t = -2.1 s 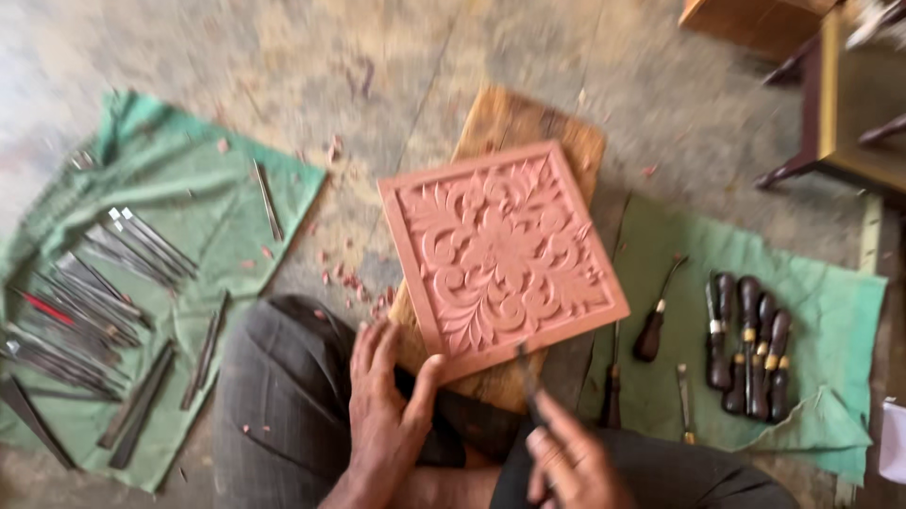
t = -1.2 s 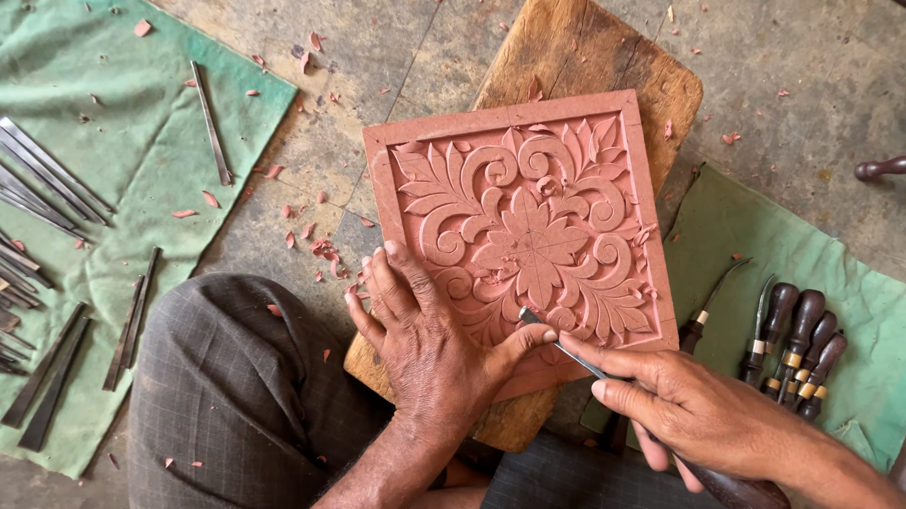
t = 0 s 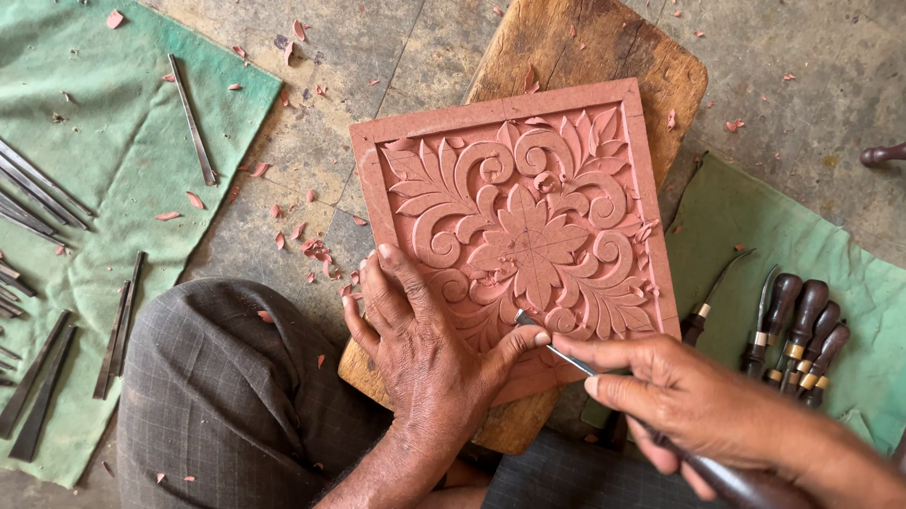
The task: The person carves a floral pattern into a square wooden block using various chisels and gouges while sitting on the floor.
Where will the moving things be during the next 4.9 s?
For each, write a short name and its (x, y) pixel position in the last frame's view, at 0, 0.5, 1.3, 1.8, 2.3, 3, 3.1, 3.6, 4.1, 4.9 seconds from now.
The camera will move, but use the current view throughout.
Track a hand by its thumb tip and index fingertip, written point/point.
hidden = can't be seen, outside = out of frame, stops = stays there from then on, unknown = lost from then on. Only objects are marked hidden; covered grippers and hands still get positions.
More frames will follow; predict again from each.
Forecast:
square carved reddish wooden block: (515, 243) (522, 235) (515, 247) (514, 246) (516, 246) (528, 256) (526, 251) (516, 256) (516, 252) (528, 248)
bent gouge with dark handle and silver ferrule: (651, 424) (591, 398) (671, 414) (671, 409) (627, 452) (591, 453) (609, 463) (662, 420) (665, 411) (522, 414)
left hand: (540, 338)/(380, 254) (532, 336)/(383, 248) (541, 342)/(385, 253) (541, 341)/(384, 252) (530, 340)/(384, 254) (515, 345)/(387, 262) (533, 360)/(387, 263) (532, 348)/(389, 259) (535, 347)/(389, 256) (470, 324)/(392, 255)
right hand: (590, 387)/(556, 341) (572, 359)/(574, 284) (601, 379)/(566, 339) (602, 373)/(566, 340) (569, 398)/(545, 346) (567, 387)/(555, 319) (568, 403)/(546, 339) (602, 387)/(559, 348) (597, 378)/(560, 342) (532, 368)/(545, 309)

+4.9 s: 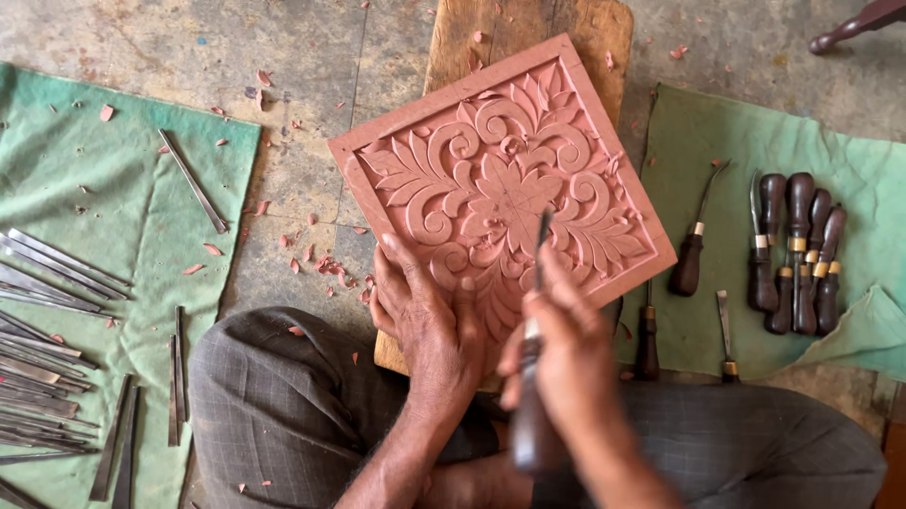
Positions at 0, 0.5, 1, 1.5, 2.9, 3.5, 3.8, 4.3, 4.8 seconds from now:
square carved reddish wooden block: (503, 202) (507, 214) (502, 216) (501, 207) (504, 215) (501, 209) (486, 210) (483, 222) (480, 227)
low worn wooden work stool: (510, 184) (510, 184) (510, 184) (510, 184) (510, 184) (510, 184) (487, 191) (469, 190) (459, 195)
bent gouge with dark handle and silver ferrule: (532, 346) (633, 357) (646, 320) (556, 395) (597, 386) (628, 307) (606, 385) (632, 373) (637, 351)
left hand: (469, 284)/(384, 238) (531, 293)/(383, 240) (527, 291)/(382, 238) (504, 290)/(382, 240) (522, 295)/(374, 238) (414, 276)/(410, 252) (420, 293)/(408, 268) (461, 316)/(371, 293) (537, 299)/(396, 224)
right hand: (529, 303)/(532, 252) (577, 327)/(548, 296) (588, 307)/(554, 286) (532, 347)/(521, 302) (554, 344)/(532, 303) (625, 260)/(623, 203) (579, 338)/(555, 280) (588, 333)/(556, 287) (590, 326)/(554, 305)

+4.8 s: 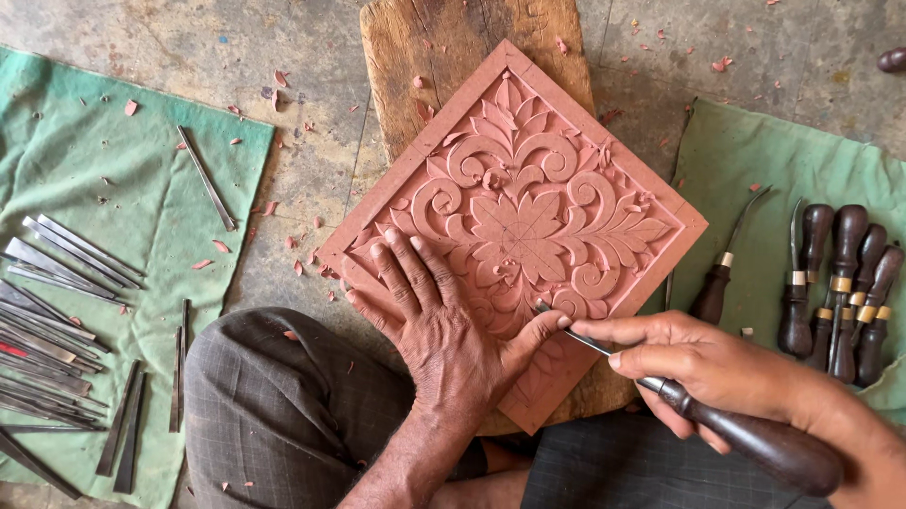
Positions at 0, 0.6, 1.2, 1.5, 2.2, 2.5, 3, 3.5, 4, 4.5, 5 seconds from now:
square carved reddish wooden block: (511, 236) (510, 237) (509, 235) (507, 237) (511, 234) (514, 237) (495, 225) (495, 225) (495, 225) (497, 218) (502, 225)
bent gouge with dark handle and silver ferrule: (668, 392) (577, 419) (626, 427) (658, 406) (603, 419) (597, 372) (815, 352) (749, 339) (736, 346) stops
long chisel with dark handle and brass ferrule: (668, 294) (668, 294) (668, 294) (668, 294) (668, 294) (668, 294) (668, 294) (668, 294) (862, 437) (860, 495) hidden
left hand: (558, 326)/(411, 243) (533, 306)/(417, 243) (552, 324)/(416, 242) (553, 322)/(416, 243) (542, 312)/(420, 241) (511, 298)/(420, 243) (215, 219)/(108, 196) (115, 222)/(17, 220) (173, 266)/(93, 266) (409, 309)/(367, 274) (432, 283)/(432, 307)
right hand: (616, 360)/(579, 331) (552, 374)/(538, 321) (584, 376)/(558, 328) (601, 364)/(561, 328) (570, 371)/(550, 323) (578, 331)/(561, 271) (782, 319)/(774, 297) (731, 311)/(742, 310) (664, 327)/(677, 322) (680, 309)/(696, 294) (667, 395)/(635, 397)

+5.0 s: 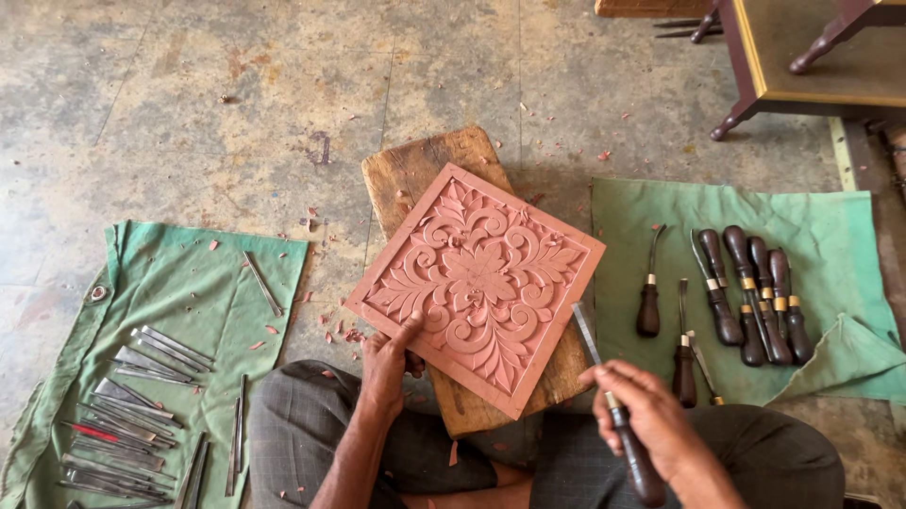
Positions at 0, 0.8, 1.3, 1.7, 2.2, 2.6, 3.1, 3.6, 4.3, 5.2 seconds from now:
square carved reddish wooden block: (476, 283) (461, 297) (459, 304) stops
low worn wooden work stool: (471, 274) (451, 290) (442, 289) stops
long chisel with dark handle and brass ferrule: (616, 407) (539, 354) (524, 347) (528, 318) (530, 323) (518, 348) (516, 365) (504, 372) (505, 378) (538, 338)
left hand: (416, 316)/(420, 337) (419, 358)/(425, 380) (504, 340)/(386, 292) (502, 344)/(382, 297) (498, 341)/(383, 295) (492, 339)/(385, 294) (489, 340)/(386, 291) (483, 337)/(385, 293) (481, 336)/(384, 295) (496, 339)/(380, 294)
right hand: (603, 372)/(584, 382) (570, 385)/(547, 380) (533, 387)/(514, 347) (541, 375)/(510, 349) (535, 377)/(507, 351) (513, 387)/(495, 351) (502, 389)/(489, 350) (492, 386)/(484, 344) (487, 377)/(482, 341) (526, 377)/(500, 347)

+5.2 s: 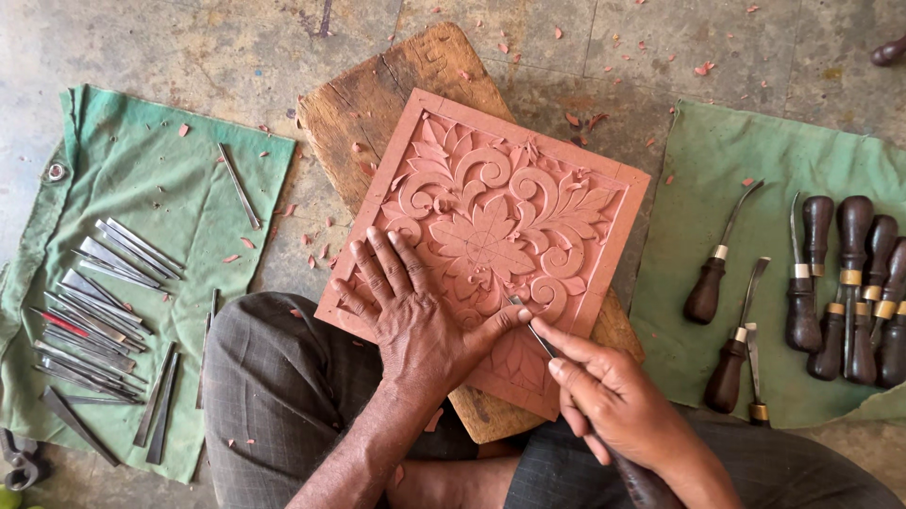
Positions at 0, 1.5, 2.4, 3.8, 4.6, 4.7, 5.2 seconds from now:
long chisel with dark handle and brass ferrule: (592, 410) (556, 423) (558, 414) (539, 412) (543, 419) (537, 417) (530, 411)
left hand: (527, 316)/(385, 237) (520, 315)/(391, 234) (519, 310)/(394, 235) (510, 302)/(394, 236) (507, 306)/(395, 238) (515, 308)/(391, 235) (509, 297)/(393, 236)
right hand: (557, 370)/(531, 319) (530, 372)/(520, 316) (533, 366)/(519, 312) (522, 358)/(515, 307) (533, 360)/(536, 297) (523, 363)/(523, 304) (515, 356)/(515, 304)

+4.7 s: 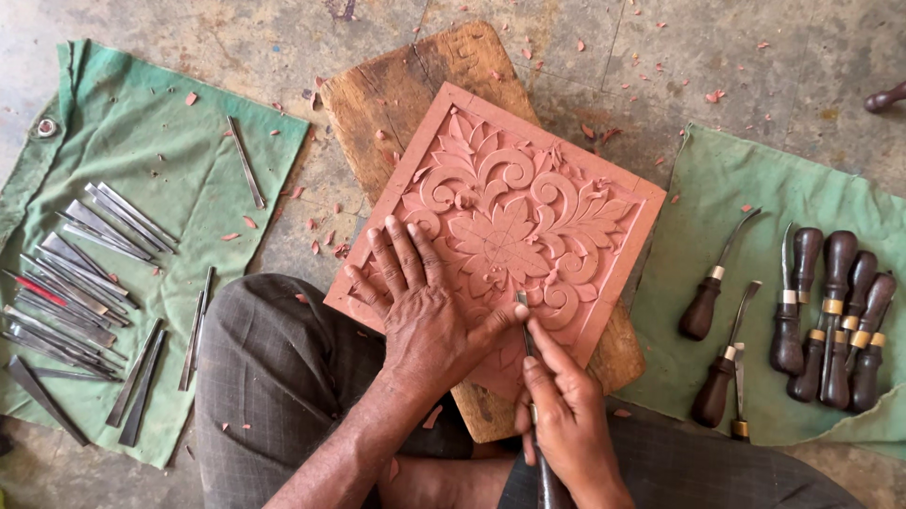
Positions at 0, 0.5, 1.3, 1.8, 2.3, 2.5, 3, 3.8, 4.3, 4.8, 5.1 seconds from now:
long chisel with dark handle and brass ferrule: (538, 418) (531, 412) (516, 410) (516, 410) (526, 415) (515, 408) (548, 411) (525, 407) (545, 410) (515, 402) (530, 407)
left hand: (524, 312)/(407, 229) (518, 301)/(408, 230) (519, 301)/(408, 230) (516, 298)/(406, 231) (519, 305)/(407, 230) (516, 299)/(405, 224) (515, 311)/(389, 210) (513, 306)/(392, 211) stops
right hand: (528, 365)/(529, 308) (521, 358)/(520, 307) (516, 358)/(520, 303) (515, 357)/(519, 303) (518, 361)/(521, 305) (515, 356)/(518, 303) (532, 356)/(521, 310) (517, 351)/(517, 302) (529, 354)/(521, 310) (512, 343)/(515, 299) (521, 351)/(518, 307)

